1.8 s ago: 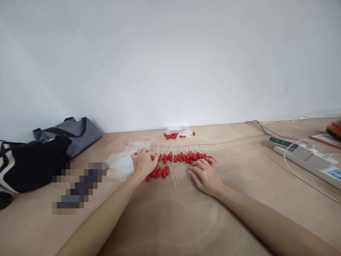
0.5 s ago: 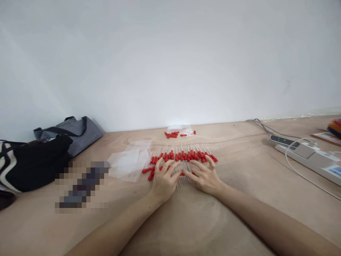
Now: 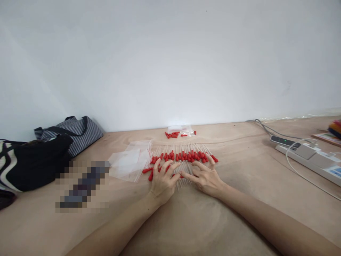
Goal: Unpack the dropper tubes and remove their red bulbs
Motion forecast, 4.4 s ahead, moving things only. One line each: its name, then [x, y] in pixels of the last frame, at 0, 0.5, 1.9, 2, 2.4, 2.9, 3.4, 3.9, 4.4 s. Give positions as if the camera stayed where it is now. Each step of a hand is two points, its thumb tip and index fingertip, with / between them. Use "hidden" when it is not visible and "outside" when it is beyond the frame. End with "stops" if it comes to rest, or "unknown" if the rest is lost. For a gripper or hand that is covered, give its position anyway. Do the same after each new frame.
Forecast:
red rubber bulb: [181, 176] [146, 168] hidden hidden hidden hidden hidden hidden hidden
red rubber bulb: hidden hidden [165, 155] [164, 159] [183, 178] [184, 180] [183, 180] [177, 177] [144, 175]
clear dropper tube: hidden hidden hidden [169, 151] [192, 177] [191, 180] [190, 180] [193, 175] [194, 173]
left hand: [178, 175]/[181, 176] [152, 170]/[149, 167] [168, 153]/[166, 158] [167, 157]/[165, 161] [180, 179]/[179, 180] [184, 179]/[184, 179] [179, 179]/[182, 180] [177, 177]/[177, 179] [151, 176]/[142, 176]
right hand: [194, 174]/[179, 173] [200, 170]/[193, 166] [195, 171]/[190, 167] [197, 170]/[192, 162] [193, 177]/[188, 172] [191, 178]/[186, 176] [194, 177]/[184, 177] [199, 173]/[188, 169] [201, 170]/[194, 169]

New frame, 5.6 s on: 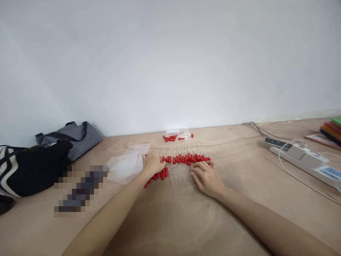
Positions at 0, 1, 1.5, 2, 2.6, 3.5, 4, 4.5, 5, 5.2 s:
red rubber bulb: [163, 159] [183, 179] [183, 180] [161, 171] [146, 170] hidden hidden hidden hidden hidden
clear dropper tube: [163, 152] [189, 179] [189, 181] [193, 174] [191, 175] hidden hidden hidden hidden hidden
red rubber bulb: hidden hidden hidden hidden hidden hidden [175, 178] [181, 178] [182, 181] [182, 182]
clear dropper tube: hidden hidden hidden hidden hidden hidden [183, 175] [187, 179] [187, 181] [187, 182]
left hand: [165, 160]/[161, 166] [182, 180]/[182, 176] [176, 179]/[180, 181] [160, 171]/[160, 171] [151, 169]/[147, 172] [161, 155]/[158, 158] [176, 177]/[175, 178] [181, 178]/[181, 177] [178, 179]/[180, 181] [177, 180]/[181, 181]
right hand: [194, 172]/[191, 173] [190, 177]/[185, 176] [192, 179]/[182, 178] [200, 172]/[189, 165] [197, 173]/[190, 172] [192, 177]/[187, 175] [188, 177]/[182, 169] [189, 177]/[183, 174] [192, 179]/[183, 179] [193, 180]/[181, 180]

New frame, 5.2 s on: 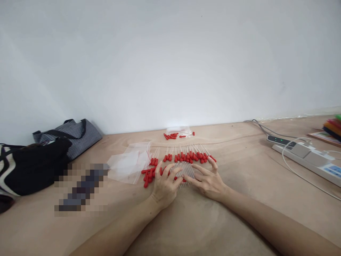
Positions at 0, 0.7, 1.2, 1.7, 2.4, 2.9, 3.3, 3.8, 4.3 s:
red rubber bulb: [184, 180] [148, 165] [161, 180] stops
clear dropper tube: [190, 181] [197, 172] [194, 175] hidden hidden hidden hidden hidden hidden
red rubber bulb: hidden [170, 158] [170, 158] [171, 157] [169, 156] [180, 179] [182, 178] [183, 178] [175, 175]
clear dropper tube: hidden hidden hidden hidden [174, 149] [188, 177] [188, 178] [189, 179] [197, 173]
left hand: [179, 178]/[183, 179] [152, 168]/[153, 164] [159, 181]/[160, 184] [171, 157]/[167, 160] [169, 156]/[167, 159] [177, 179]/[178, 180] [182, 178]/[181, 177] [180, 177]/[180, 179] [175, 174]/[176, 176]
right hand: [195, 179]/[183, 178] [203, 173]/[194, 168] [197, 174]/[191, 173] [194, 174]/[190, 170] [202, 166]/[199, 162] [190, 176]/[185, 175] [191, 177]/[183, 176] [193, 176]/[182, 176] [202, 170]/[190, 165]

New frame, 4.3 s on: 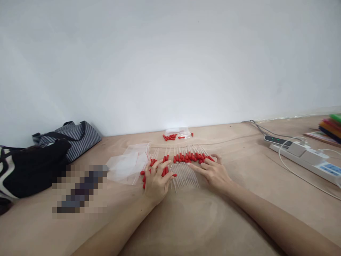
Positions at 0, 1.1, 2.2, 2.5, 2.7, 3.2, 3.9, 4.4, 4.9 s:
red rubber bulb: [174, 175] [156, 165] hidden hidden hidden hidden hidden hidden hidden
red rubber bulb: hidden [164, 159] [157, 157] [172, 177] [179, 176] [184, 175] [184, 176] [171, 166] [148, 161]
clear dropper tube: hidden hidden [162, 145] [185, 173] [189, 174] [191, 176] [190, 176] [202, 172] [196, 173]
left hand: [174, 174]/[174, 175] [157, 166]/[158, 167] [156, 160]/[154, 163] [170, 179]/[169, 179] [176, 178]/[177, 178] [184, 176]/[185, 174] [178, 176]/[183, 176] [169, 168]/[172, 164] [150, 162]/[147, 161]
right hand: [201, 169]/[188, 165] [197, 172]/[191, 172] [204, 167]/[200, 167] [200, 176]/[196, 164] [192, 177]/[187, 171] [192, 174]/[189, 174] [195, 175]/[183, 174] [207, 169]/[200, 164] [199, 169]/[194, 169]

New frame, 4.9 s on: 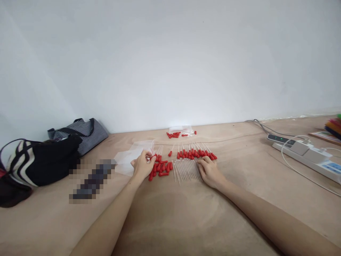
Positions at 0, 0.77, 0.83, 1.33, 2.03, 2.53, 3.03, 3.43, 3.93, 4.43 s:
red rubber bulb: hidden hidden hidden hidden [159, 150] [184, 169] [186, 170] [186, 173] [186, 173] [160, 157]
clear dropper tube: hidden hidden hidden hidden [165, 141] [191, 169] [192, 170] [192, 173] [193, 174] [204, 169]
left hand: [154, 158]/[152, 157] [153, 153]/[152, 154] [155, 153]/[153, 154] [157, 151]/[153, 151] [161, 148]/[159, 151] [186, 169]/[183, 171] [187, 170]/[185, 171] [186, 172]/[185, 172] [184, 172]/[185, 175] [159, 158]/[163, 154]
right hand: [201, 165]/[196, 165] [200, 164]/[198, 166] [200, 164]/[199, 166] [199, 164]/[199, 166] [201, 163]/[197, 161] [193, 169]/[188, 166] [195, 169]/[188, 167] [198, 172]/[187, 170] [200, 173]/[187, 172] [210, 167]/[203, 160]

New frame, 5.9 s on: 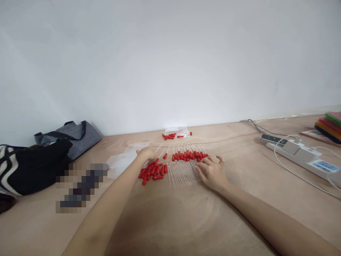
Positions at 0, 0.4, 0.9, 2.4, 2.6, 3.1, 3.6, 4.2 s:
red rubber bulb: hidden [168, 165] [179, 176] [141, 161] [140, 163] [143, 168] hidden hidden
clear dropper tube: [159, 147] [181, 164] [187, 175] [201, 171] [200, 172] [199, 172] hidden hidden
dropper with red bulb: hidden hidden hidden [159, 158] [159, 158] [159, 158] [159, 157] [178, 174]
left hand: [156, 155]/[154, 155] [169, 166]/[169, 168] [181, 175]/[181, 172] [141, 163]/[142, 158] [140, 165]/[139, 161] [143, 161]/[144, 163] [160, 157]/[157, 155] [177, 175]/[175, 178]
right hand: [198, 165]/[197, 169] [195, 167]/[192, 161] [186, 175]/[184, 173] [205, 167]/[201, 166] [207, 169]/[200, 165] [200, 168]/[197, 169] [204, 161]/[202, 164] [188, 175]/[185, 171]

